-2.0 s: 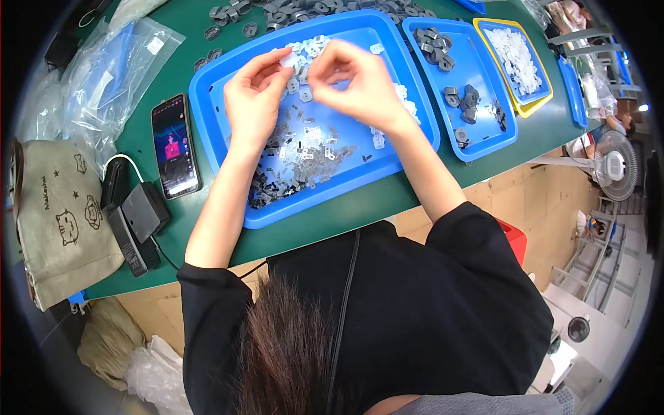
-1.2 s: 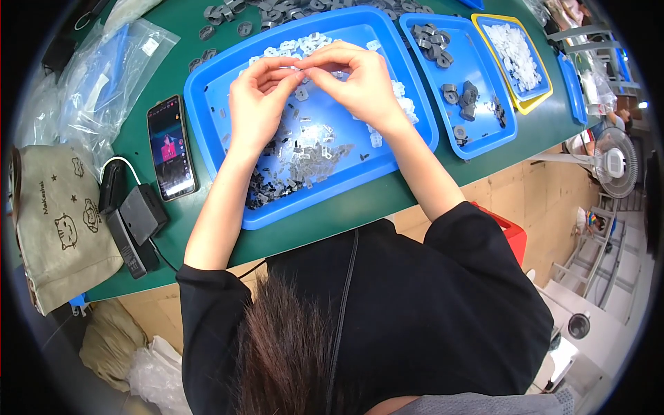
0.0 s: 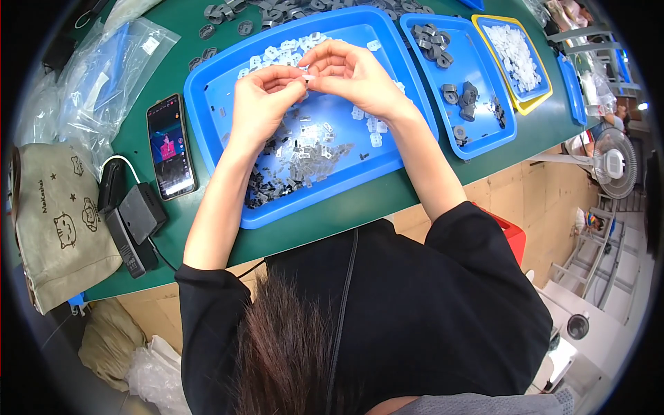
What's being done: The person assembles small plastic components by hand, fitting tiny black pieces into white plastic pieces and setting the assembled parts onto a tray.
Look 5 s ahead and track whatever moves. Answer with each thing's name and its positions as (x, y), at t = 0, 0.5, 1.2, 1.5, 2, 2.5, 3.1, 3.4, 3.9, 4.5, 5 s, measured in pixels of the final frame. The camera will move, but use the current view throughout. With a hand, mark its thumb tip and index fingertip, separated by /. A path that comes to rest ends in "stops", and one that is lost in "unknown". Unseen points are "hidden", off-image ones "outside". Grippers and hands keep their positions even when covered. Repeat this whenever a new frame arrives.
white plastic piece: (307, 75) (300, 69) (287, 59) (306, 65) (308, 62) (300, 60) (302, 61) (301, 59) (297, 64) (294, 71) (300, 70)
small gray metal clip: hidden hidden hidden (325, 47) (316, 53) (305, 56) (304, 61) (302, 61) (298, 65) (300, 69) (301, 73)
left hand: (304, 83)/(306, 76) (299, 76)/(297, 68) (282, 63)/(283, 50) (298, 69)/(300, 55) (305, 72)/(301, 57) (300, 69)/(294, 54) (301, 72)/(294, 58) (301, 71)/(293, 56) (297, 71)/(292, 57) (288, 74)/(288, 65) (293, 75)/(290, 65)
right hand: (311, 84)/(306, 68) (308, 74)/(309, 53) (332, 118)/(323, 108) (328, 53)/(336, 44) (321, 55)/(323, 45) (320, 63)/(312, 49) (316, 61)/(316, 59) (312, 60)/(310, 57) (306, 65)/(309, 65) (301, 75)/(304, 73) (311, 71)/(307, 70)

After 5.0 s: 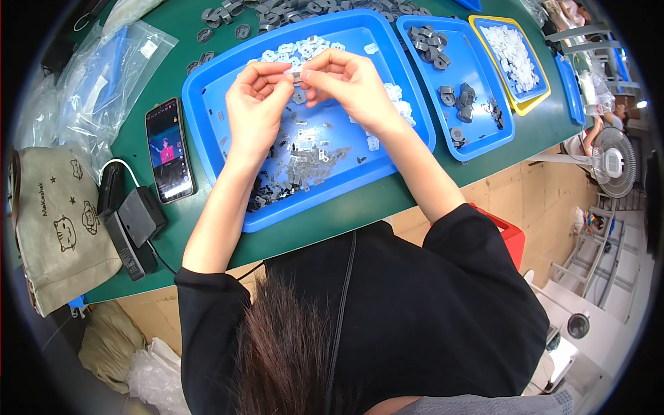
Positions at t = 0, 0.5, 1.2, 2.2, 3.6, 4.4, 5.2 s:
white plastic piece: hidden hidden (348, 89) (281, 61) (281, 58) (304, 69) (302, 72)
tiny black piece: hidden hidden hidden (299, 119) (307, 62) (314, 59) (305, 75)
left hand: (290, 79)/(287, 69) (293, 75)/(291, 69) (270, 66)/(269, 51) (287, 68)/(276, 53) (276, 65)/(274, 48) (302, 77)/(297, 64) (303, 82)/(298, 66)
right hand: (307, 75)/(303, 74) (317, 57)/(308, 64) (347, 108)/(344, 93) (308, 127)/(306, 117) (308, 69)/(308, 57) (322, 64)/(318, 53) (316, 77)/(312, 69)

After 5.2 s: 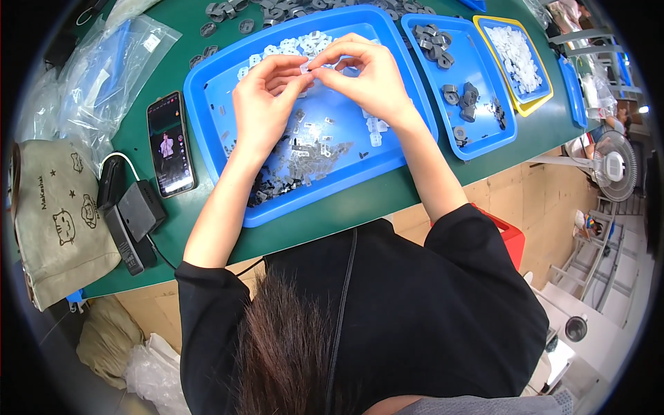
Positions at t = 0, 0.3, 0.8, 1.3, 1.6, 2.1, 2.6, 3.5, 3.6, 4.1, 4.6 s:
small gray metal clip: hidden hidden hidden hidden hidden hidden hidden hidden (317, 106) (319, 66) (315, 68)
left hand: (307, 77)/(303, 61) (310, 79)/(310, 64) (305, 78)/(301, 72) (301, 78)/(304, 68) (291, 69)/(300, 67) (306, 79)/(305, 76) (302, 79)/(301, 73) (299, 68)/(302, 54) (303, 70)/(305, 54) (314, 79)/(316, 55) (312, 77)/(315, 53)
right hand: (321, 73)/(317, 64) (321, 74)/(320, 67) (311, 80)/(307, 63) (306, 75)/(307, 60) (310, 70)/(309, 56) (312, 82)/(309, 68) (313, 81)/(312, 67) (337, 121)/(330, 114) (338, 111)/(327, 105) (332, 66)/(327, 59) (335, 75)/(332, 66)

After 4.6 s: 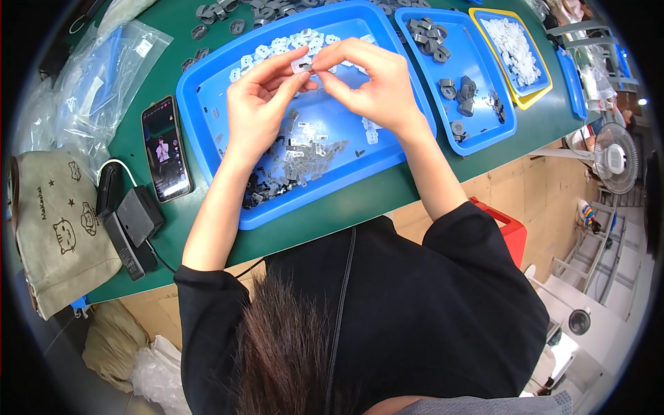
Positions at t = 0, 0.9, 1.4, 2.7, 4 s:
white plastic piece: (302, 65) (304, 69) (303, 67) (303, 75) (306, 83)
small gray metal clip: (306, 67) (306, 69) (305, 67) (303, 78) (306, 85)
left hand: (303, 76)/(306, 52) (303, 79)/(309, 56) (301, 77)/(306, 52) (293, 76)/(303, 66) (299, 85)/(306, 74)
right hand: (326, 74)/(323, 64) (325, 65)/(320, 58) (325, 68)/(318, 59) (313, 77)/(309, 64) (310, 86)/(315, 81)

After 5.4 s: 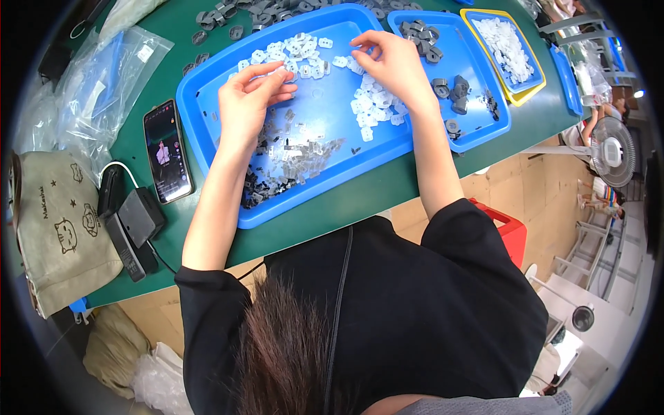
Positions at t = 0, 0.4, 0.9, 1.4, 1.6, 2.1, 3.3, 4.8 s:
white plastic piece: (340, 61) (340, 49) (260, 54) (266, 58) (270, 56) (273, 57) (298, 67) (303, 82)
tiny black piece: hidden hidden hidden hidden (276, 140) (296, 80) (313, 56) hidden
left hand: (282, 70)/(282, 65) (258, 54)/(261, 46) (253, 57)/(254, 46) (268, 65)/(262, 48) (273, 66)/(266, 49) (274, 67)/(268, 50) (301, 77)/(295, 59) (302, 85)/(298, 75)
right hand: (356, 55)/(356, 45) (342, 58)/(342, 45) (291, 126)/(286, 114) (284, 140)/(283, 133) (284, 143)/(283, 135) (303, 87)/(300, 78) (324, 60)/(322, 55) (304, 91)/(304, 75)

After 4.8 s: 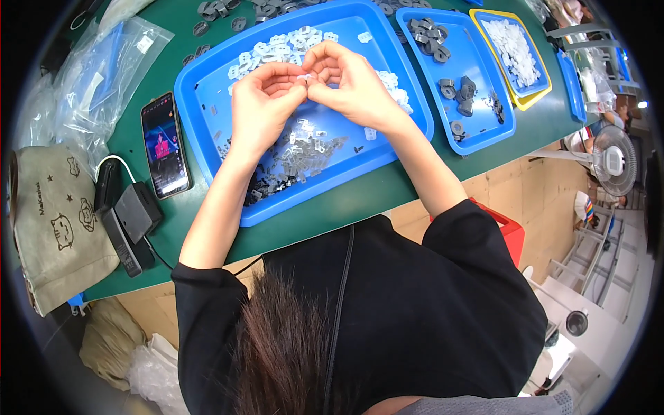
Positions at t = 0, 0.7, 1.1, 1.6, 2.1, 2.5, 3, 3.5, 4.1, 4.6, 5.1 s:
white plastic piece: (305, 79) (282, 55) (298, 61) (300, 65) (307, 67) (308, 70) (300, 67) (296, 75) (299, 69) stops
small gray metal clip: hidden (299, 121) (307, 59) (301, 66) (307, 69) (308, 72) (301, 69) hidden hidden hidden hidden
left hand: (304, 81)/(300, 71) (277, 64)/(277, 51) (293, 71)/(291, 52) (301, 75)/(300, 55) (302, 76)/(304, 58) (302, 75)/(307, 62) (291, 72)/(297, 59) (290, 76)/(293, 67) (287, 66)/(297, 63) (292, 70)/(301, 63) (291, 69)/(296, 64)
right hand: (306, 87)/(306, 71) (308, 123)/(307, 115) (321, 64)/(316, 54) (320, 69)/(315, 57) (319, 71)/(316, 51) (315, 73)/(308, 51) (313, 65)/(303, 56) (303, 80)/(307, 79) (308, 69)/(306, 69) (314, 63)/(312, 71) (340, 37)/(327, 47)

